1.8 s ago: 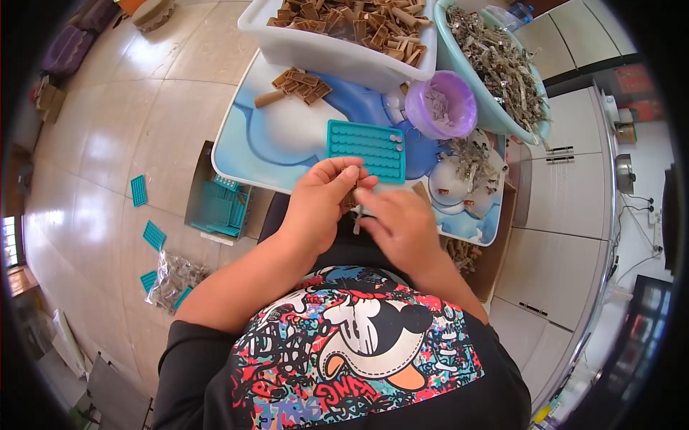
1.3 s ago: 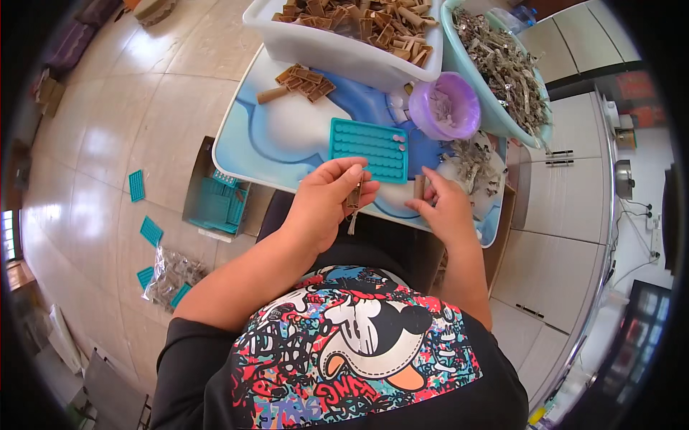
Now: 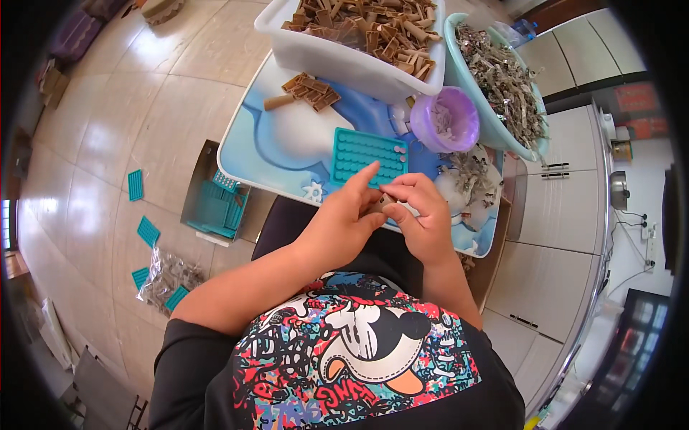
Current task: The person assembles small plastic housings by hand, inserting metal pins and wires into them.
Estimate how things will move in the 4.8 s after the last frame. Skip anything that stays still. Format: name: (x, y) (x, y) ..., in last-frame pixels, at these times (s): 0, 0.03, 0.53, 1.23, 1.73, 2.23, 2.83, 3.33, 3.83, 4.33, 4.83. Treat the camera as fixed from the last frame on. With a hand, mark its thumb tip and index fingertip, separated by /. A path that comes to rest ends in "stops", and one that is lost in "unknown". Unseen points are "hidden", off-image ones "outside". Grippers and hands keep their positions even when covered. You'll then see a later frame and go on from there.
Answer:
brown plastic housing base: (374, 207) (376, 207) (390, 202) (378, 187) (363, 185) (369, 195) (379, 203) (379, 204) (381, 205) (380, 197) (380, 191)
brown rounded housing cover: (378, 204) (380, 204) (396, 198) (382, 180) (366, 178) (370, 191) (380, 201) (380, 203) (382, 203) (381, 195) (381, 190)
wired LED light strip: hidden hidden hidden (353, 225) (350, 220) (365, 231) (373, 241) (373, 242) (373, 242) (398, 235) (391, 236)
left hand: (383, 214)/(377, 170) (385, 214)/(378, 170) (380, 205)/(380, 197) (379, 188)/(385, 173) (363, 165)/(375, 165) (365, 174)/(379, 172) (374, 183)/(392, 184) (376, 183)/(391, 186) (377, 184)/(390, 185) (365, 183)/(378, 182) (364, 175)/(370, 169)
right hand: (384, 213)/(389, 186) (385, 212)/(390, 187) (407, 201)/(403, 190) (445, 120)/(444, 117) (445, 117)/(447, 114) (406, 181)/(407, 175) (397, 195)/(401, 193) (395, 197)/(401, 193) (395, 194)/(403, 193) (400, 189)/(397, 179) (385, 213)/(397, 188)

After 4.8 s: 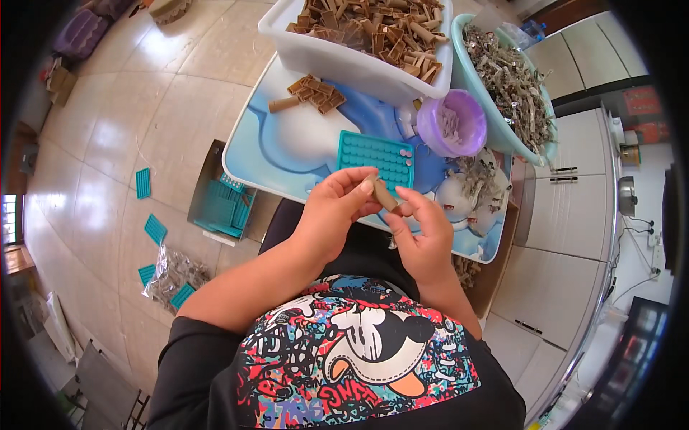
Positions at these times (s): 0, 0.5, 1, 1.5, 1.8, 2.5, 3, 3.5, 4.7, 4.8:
brown plastic housing base: (384, 196) (431, 190) hidden hidden hidden hidden hidden hidden hidden hidden
brown rounded housing cover: (384, 195) (431, 189) hidden hidden hidden hidden hidden hidden hidden hidden
wired LED light strip: (394, 241) (426, 213) hidden hidden hidden hidden hidden hidden hidden hidden
brown plastic housing base: hidden hidden hidden (326, 102) (340, 128) (375, 204) (370, 207) (359, 205) (362, 201) (360, 193)
wired LED light strip: hidden hidden hidden hidden hidden (373, 234) (355, 258) (350, 251) (344, 242) (350, 233)
left hand: (369, 179)/(375, 173) (362, 160)/(362, 156) (335, 105)/(327, 98) (337, 109)/(330, 102) (335, 132)/(338, 125) (403, 205)/(400, 211) (394, 201)/(393, 222) (361, 170)/(382, 191) (363, 185)/(371, 179) (358, 180)/(362, 171)
right hand: (389, 218)/(401, 193) (437, 205)/(445, 190) (490, 274)/(494, 273) (454, 217)/(457, 207) (502, 190)/(502, 186) (411, 206)/(410, 195) (399, 210)/(407, 208) (398, 211)/(405, 209) (379, 206)/(390, 197) (370, 212)/(388, 200)

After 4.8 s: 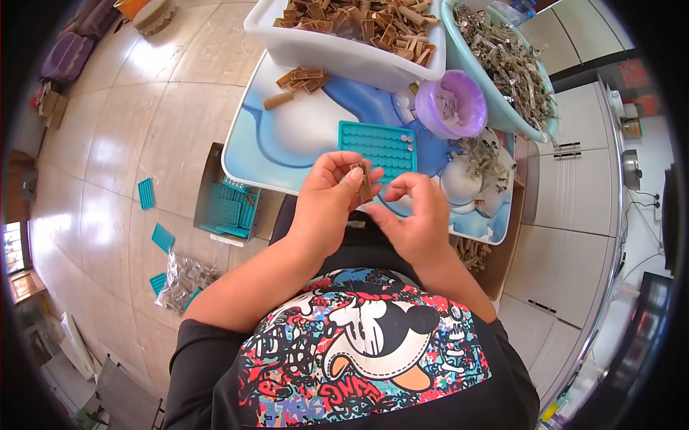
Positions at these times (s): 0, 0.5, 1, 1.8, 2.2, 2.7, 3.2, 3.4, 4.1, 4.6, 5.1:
wired LED light strip: (356, 224) (377, 240) (362, 233) (348, 226) (348, 219) stops
teal battery tray: (378, 150) (378, 150) (378, 150) (378, 150) (378, 150) (374, 150) (372, 141) (372, 141) (370, 144) (367, 135) (367, 135)
silver button battery: (410, 147) (410, 147) (410, 147) (410, 150) (390, 160) (362, 175) (361, 174) (360, 174) (358, 173) hidden hidden
silver button battery: (404, 138) (404, 138) (404, 138) (404, 138) (404, 138) (384, 150) (361, 164) (360, 165) (359, 168) hidden hidden
silver button battery: (409, 140) (409, 140) (409, 140) (409, 140) (409, 140) hidden hidden hidden (380, 160) (358, 165) hidden
left hand: (360, 169)/(363, 160) (353, 162)/(350, 147) (359, 168)/(359, 154) (351, 167)/(357, 160) stops
right hand: (375, 202)/(391, 187) (371, 205)/(379, 192) (367, 209)/(370, 196) (415, 155)/(417, 150) (368, 178)/(372, 172) (410, 146)/(414, 141) (369, 170)/(374, 163) (366, 175)/(367, 165) (385, 164)/(392, 158) (365, 172)/(371, 166) (361, 171)/(363, 165)

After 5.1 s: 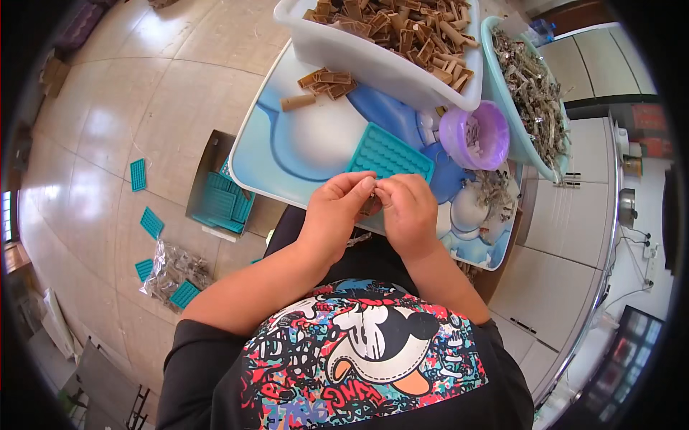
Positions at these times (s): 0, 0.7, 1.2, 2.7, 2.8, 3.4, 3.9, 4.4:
brown plastic housing base: (370, 201) (311, 175) (275, 170) (364, 194) (375, 198) (402, 209) (393, 209) (385, 210)
wired LED light strip: (358, 239) (316, 226) (287, 221) hidden hidden hidden (370, 244) (370, 243)
brown rounded housing cover: (298, 102) (296, 106) hidden (369, 190) (379, 194) (405, 205) (397, 206) (387, 209)
left hand: (368, 180)/(374, 177) (303, 153)/(316, 153) (254, 150)/(279, 139) (370, 199)/(362, 161) (379, 205)/(373, 166) (400, 213)/(406, 194) (396, 204)/(403, 186) (387, 194)/(393, 188)
right hand: (378, 191)/(382, 186) (311, 118)/(301, 103) (318, 154)/(301, 117) (373, 210)/(384, 166) (380, 208)/(386, 175) (419, 206)/(417, 186) (460, 130)/(462, 126) (484, 133)/(484, 121)

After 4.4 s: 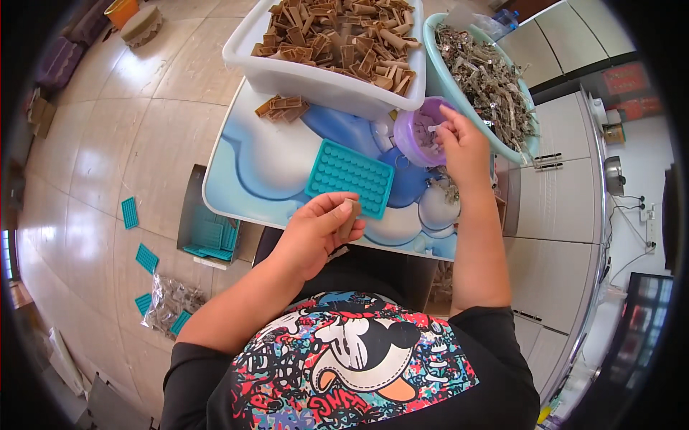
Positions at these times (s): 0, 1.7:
small clear plastic tab: (434, 128) (371, 207)
right hand: (439, 129)/(438, 118) (382, 212)/(385, 208)

